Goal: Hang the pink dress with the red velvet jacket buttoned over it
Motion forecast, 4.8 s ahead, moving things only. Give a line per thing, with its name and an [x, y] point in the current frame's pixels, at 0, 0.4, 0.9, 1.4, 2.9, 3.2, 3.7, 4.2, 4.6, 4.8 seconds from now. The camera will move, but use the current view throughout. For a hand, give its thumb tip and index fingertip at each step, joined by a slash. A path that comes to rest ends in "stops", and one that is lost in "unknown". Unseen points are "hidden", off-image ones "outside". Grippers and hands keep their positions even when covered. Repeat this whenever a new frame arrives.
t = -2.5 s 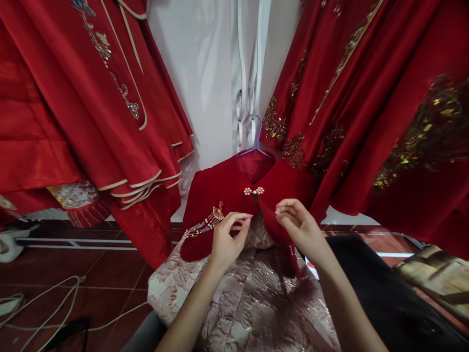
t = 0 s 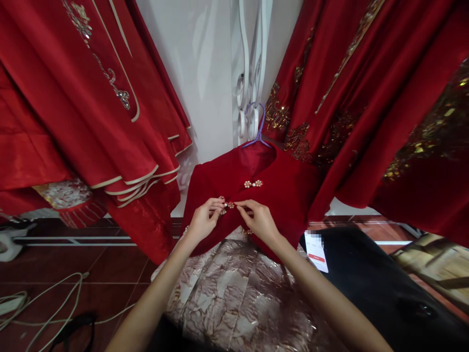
left hand: [222, 209]/[224, 205] [209, 232]/[216, 228] [226, 236]/[229, 232] [233, 236]/[231, 236] [223, 223]/[224, 220] [229, 236]/[228, 231] [233, 238]/[233, 237] [235, 232]/[232, 227] [228, 205]/[229, 204] [229, 202]/[230, 203]
right hand: [241, 209]/[235, 207] [252, 233]/[252, 228] [249, 234]/[248, 233] [238, 230]/[237, 228] [251, 220]/[248, 218] [250, 225]/[249, 221] [241, 237]/[240, 234] [240, 237]/[240, 235] [249, 243]/[248, 240] [248, 242]/[247, 239]

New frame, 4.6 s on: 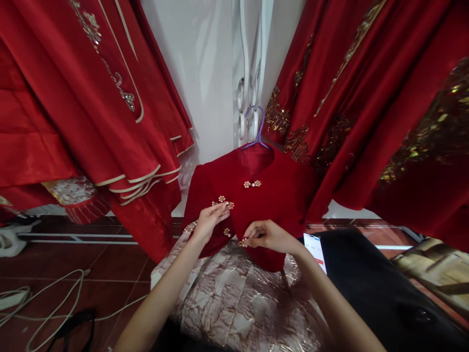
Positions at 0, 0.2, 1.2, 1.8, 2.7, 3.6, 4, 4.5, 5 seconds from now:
red velvet jacket: [248, 201] [248, 201] [256, 202] [254, 203] [256, 168] [190, 232] [209, 260] stops
pink brocade dress: [238, 295] [238, 295] [238, 295] [238, 295] [238, 295] [259, 266] [261, 265] [261, 266] [260, 277]
left hand: [227, 205]/[228, 204] [228, 203]/[229, 203] [257, 187]/[256, 188] [236, 185]/[241, 171] [194, 159]/[200, 152] [180, 228]/[182, 225] [219, 182]/[222, 176] [202, 168]/[204, 168] [241, 200]/[238, 200]
right hand: [246, 242]/[246, 240] [246, 242]/[245, 239] [264, 257]/[261, 250] [260, 216]/[257, 206] [294, 170]/[313, 148] [307, 173]/[306, 171] [306, 172]/[305, 169] [311, 171]/[311, 171] unknown

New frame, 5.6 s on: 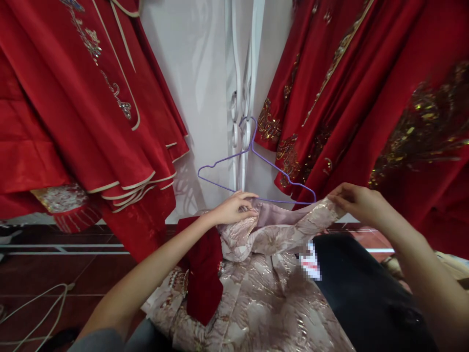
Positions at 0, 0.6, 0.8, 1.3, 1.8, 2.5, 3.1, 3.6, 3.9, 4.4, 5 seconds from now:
pink brocade dress: [256, 279] [257, 279] [257, 278] [257, 279] [256, 279] [251, 271] stops
left hand: [257, 215]/[255, 216] [257, 215]/[253, 217] [257, 214]/[253, 217] [258, 215]/[251, 217] [262, 214]/[258, 216] [197, 176]/[197, 179] [195, 184]/[196, 189] [195, 187]/[197, 190] [194, 188]/[197, 191] [194, 185]/[197, 188] [199, 175]/[202, 177]
right hand: [331, 199]/[331, 200] [331, 187]/[331, 188] [335, 193]/[335, 194] [340, 189]/[338, 189] [315, 173]/[314, 171] [289, 170]/[285, 168] stops

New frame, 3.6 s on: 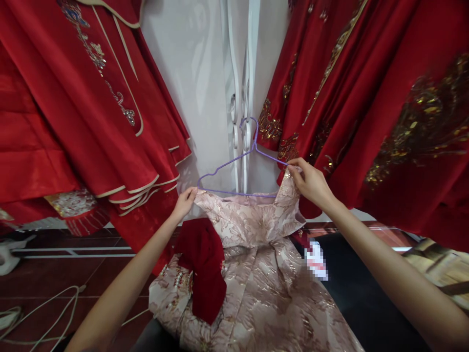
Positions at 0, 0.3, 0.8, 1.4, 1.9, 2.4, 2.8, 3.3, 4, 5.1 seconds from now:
red velvet jacket: [204, 261] [204, 261] [204, 261] [204, 261] [204, 261] [197, 235] [197, 227] [229, 185] [246, 175] [246, 185]
pink brocade dress: [256, 272] [256, 272] [257, 272] [256, 271] [257, 272] [258, 270] [259, 266] [257, 270] [246, 289] [246, 289]
left hand: [198, 188]/[201, 191] [197, 190]/[200, 193] [198, 187]/[200, 189] [202, 177]/[205, 179] [211, 197]/[203, 190] [209, 191]/[206, 195] [209, 181]/[207, 184] [233, 147]/[235, 149] [226, 162]/[226, 161] [202, 178]/[199, 174]
right hand: [290, 168]/[287, 167] [291, 168]/[287, 167] [290, 168]/[288, 166] [289, 168]/[286, 167] [292, 174]/[291, 160] [287, 174]/[286, 159] [287, 165]/[284, 165] [274, 159]/[280, 167] [273, 143]/[269, 139] [317, 198]/[308, 194]

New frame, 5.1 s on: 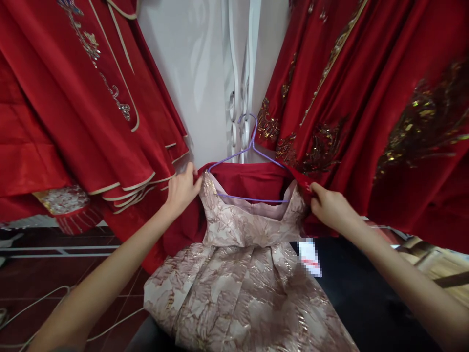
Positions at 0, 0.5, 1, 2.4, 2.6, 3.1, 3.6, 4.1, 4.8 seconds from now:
red velvet jacket: [245, 183] [244, 202] [245, 196] [244, 199] stops
left hand: [199, 176]/[196, 173] [241, 191]/[240, 184] [240, 191]/[239, 182] [243, 197]/[245, 193] [244, 197]/[246, 193] [245, 196]/[245, 194] [234, 197]/[242, 196] [240, 208]/[244, 204] [237, 209]/[234, 208]
right hand: [313, 197]/[304, 193] [246, 211]/[241, 200] [249, 205]/[249, 187] [247, 196]/[249, 192] [247, 196]/[249, 192] [249, 194]/[249, 191] [245, 219]/[247, 199] [263, 210]/[262, 206] [247, 219]/[249, 208]

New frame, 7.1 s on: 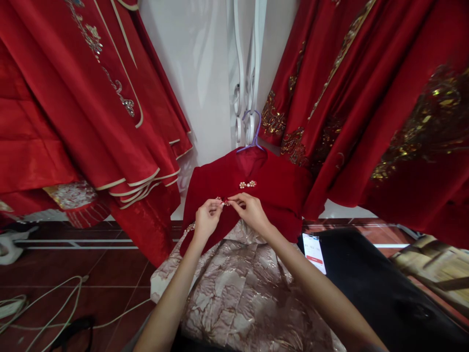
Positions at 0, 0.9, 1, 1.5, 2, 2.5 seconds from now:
left hand: [224, 206]/[222, 204] [266, 235]/[263, 228] [266, 237]/[260, 240] [245, 210]/[244, 221] [236, 218]/[234, 218] [231, 216]/[228, 219]
right hand: [232, 201]/[229, 201] [265, 208]/[261, 204] [262, 206]/[258, 198] [259, 200]/[257, 198] [249, 236]/[248, 223] [244, 238]/[248, 234]

